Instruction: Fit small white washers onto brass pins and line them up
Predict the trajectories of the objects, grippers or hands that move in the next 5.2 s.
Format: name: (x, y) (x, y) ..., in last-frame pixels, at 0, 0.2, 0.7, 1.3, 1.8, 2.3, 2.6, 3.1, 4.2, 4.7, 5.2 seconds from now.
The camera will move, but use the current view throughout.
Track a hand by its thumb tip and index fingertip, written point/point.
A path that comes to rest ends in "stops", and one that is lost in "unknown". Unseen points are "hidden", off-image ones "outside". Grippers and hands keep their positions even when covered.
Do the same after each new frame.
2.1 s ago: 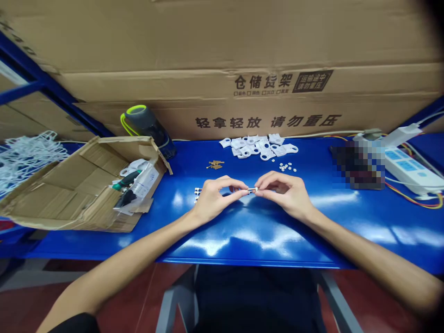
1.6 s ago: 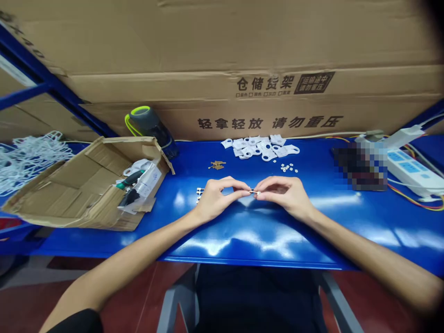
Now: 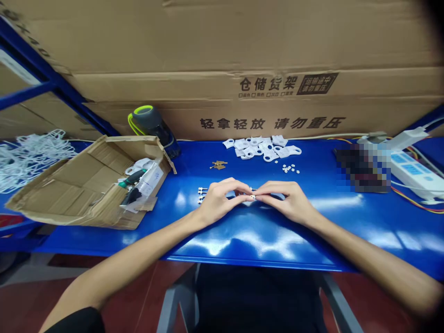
brass pin with white washer: (253, 196) (252, 191) (254, 181) stops
small white washer: hidden hidden hidden hidden hidden hidden hidden hidden (256, 192) (250, 206) (256, 194)
left hand: (254, 199)/(254, 195) (250, 194)/(253, 193) (244, 189)/(246, 182) (238, 187)/(242, 176) (249, 200)/(244, 174) (248, 200)/(244, 174) (248, 201)/(244, 174) (234, 180)/(235, 173) (251, 190)/(251, 182) (248, 184)/(245, 176) (250, 185)/(246, 177)
right hand: (259, 198)/(251, 197) (258, 194)/(253, 193) (260, 182)/(259, 185) (261, 183)/(255, 182) (258, 208)/(254, 174) (258, 207)/(253, 175) (262, 192)/(253, 176) (287, 172)/(284, 167) (263, 193)/(259, 193) (253, 211)/(249, 204) (259, 196)/(257, 197)

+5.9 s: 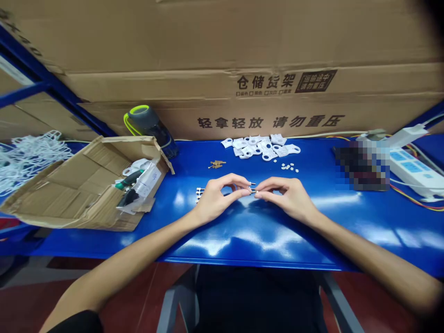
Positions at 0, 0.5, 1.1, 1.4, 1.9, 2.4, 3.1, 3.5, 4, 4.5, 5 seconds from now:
brass pin: (252, 191) (253, 191) (253, 199) (253, 194) (251, 183) stops
small white washer: (255, 193) (255, 193) (253, 200) (253, 195) (248, 183) stops
left hand: (251, 191)/(250, 186) (253, 193)/(249, 189) (255, 197)/(251, 193) (253, 195)/(250, 193) (247, 190)/(247, 186) (236, 189)/(240, 185) (236, 189)/(242, 179) (245, 198)/(245, 175) (246, 199)/(245, 175) (230, 184)/(226, 175) (227, 183)/(234, 180)
right hand: (256, 196)/(256, 193) (257, 198)/(256, 194) (256, 204)/(253, 199) (255, 200)/(255, 195) (260, 184)/(257, 186) (257, 179)/(253, 181) (258, 180)/(253, 178) (263, 209)/(259, 173) (263, 206)/(257, 174) (272, 178)/(267, 162) (281, 171)/(274, 158)

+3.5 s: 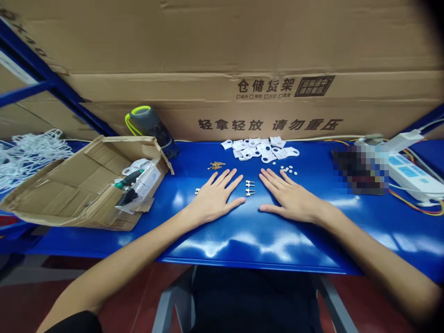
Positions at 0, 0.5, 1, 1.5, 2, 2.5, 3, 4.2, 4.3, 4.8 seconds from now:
brass pin with white washer: (249, 190) (249, 190) (249, 190) (249, 190) (249, 190) (249, 190) (249, 190) (212, 196) (199, 197) (199, 197)
brass pin with white washer: (250, 193) (250, 193) (250, 193) (250, 193) (250, 193) (250, 193) (250, 193) (211, 202) (197, 202) (197, 202)
brass pin: hidden hidden hidden hidden (232, 183) (244, 188) (250, 198) (225, 159) (226, 159) (238, 175)
left hand: (244, 199)/(244, 176) (245, 200)/(244, 176) (229, 185)/(225, 176) (226, 184)/(234, 181) (227, 182)/(226, 183) (242, 186)/(242, 189) (246, 199)/(247, 201) (221, 161)/(221, 162) (222, 161)/(222, 162) (234, 175)/(234, 176)
right hand: (261, 210)/(258, 175) (261, 208)/(256, 175) (271, 179)/(266, 164) (280, 173)/(273, 160) (277, 175)/(272, 177) (263, 187)/(259, 186) (262, 186)/(263, 187) (206, 225)/(209, 186) (224, 205)/(223, 179) (296, 174)/(294, 172)

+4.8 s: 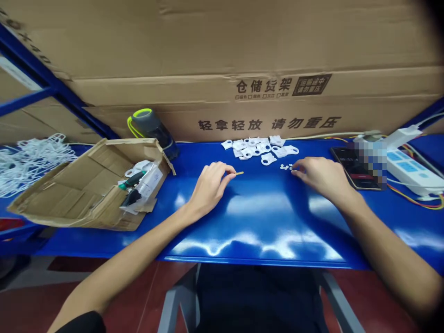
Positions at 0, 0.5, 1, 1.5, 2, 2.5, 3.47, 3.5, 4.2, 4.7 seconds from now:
brass pin: (239, 174) (243, 180) (249, 187) (249, 187) (250, 187) (250, 187) (249, 189) (249, 189) (246, 190) (246, 195)
small white washer: hidden (257, 193) (254, 188) (254, 187) (254, 188) (254, 187) (251, 189) (251, 189) (247, 190) (246, 195)
left hand: (234, 175)/(234, 176) (239, 181)/(239, 183) (245, 187)/(245, 190) (246, 185)/(245, 189) (245, 184)/(246, 189) (246, 186)/(246, 190) (247, 189)/(248, 193) (248, 189)/(248, 194) (246, 192)/(245, 195) (245, 195)/(244, 192)
right hand: (296, 172)/(294, 170) (260, 193)/(258, 194) (254, 189)/(254, 186) (252, 192)/(255, 188) (252, 193)/(256, 189) (254, 192)/(259, 190) (254, 196)/(257, 193) (253, 196)/(257, 193) (250, 194)/(247, 191) (251, 197)/(248, 197)

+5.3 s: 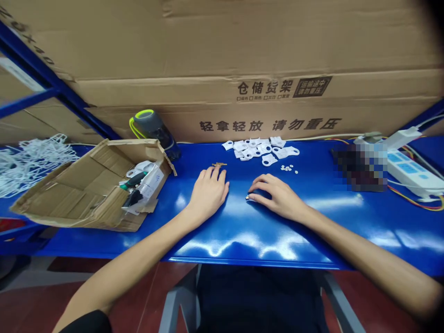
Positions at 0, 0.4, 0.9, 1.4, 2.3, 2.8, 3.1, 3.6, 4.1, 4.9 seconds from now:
brass pin: hidden hidden (238, 187) (243, 189) (248, 189) (249, 186) (250, 190) (250, 190) (253, 183) (249, 189)
left hand: (229, 183)/(227, 172) (231, 186)/(234, 178) (233, 185)/(238, 185) (240, 186)/(245, 178) (247, 187)/(239, 175) (250, 186)/(239, 181) (250, 189)/(244, 185) (250, 204)/(254, 200) (249, 204)/(249, 197) (244, 191)/(247, 191)
right hand: (250, 198)/(248, 195) (265, 177)/(261, 176) (286, 170)/(283, 169) (260, 185)/(257, 186) (254, 191)/(251, 187) (255, 189)/(252, 187) (254, 188)/(253, 189) (255, 191)/(249, 193) (259, 185)/(253, 187) (253, 191)/(251, 190)

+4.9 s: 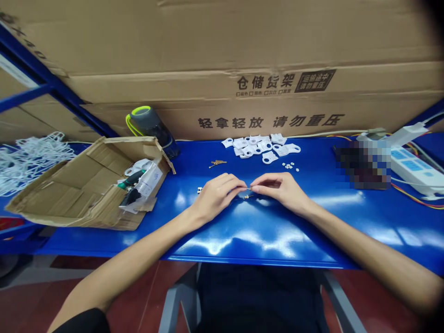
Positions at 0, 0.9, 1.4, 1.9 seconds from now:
left hand: (244, 190)/(247, 190) (249, 193)/(258, 186) stops

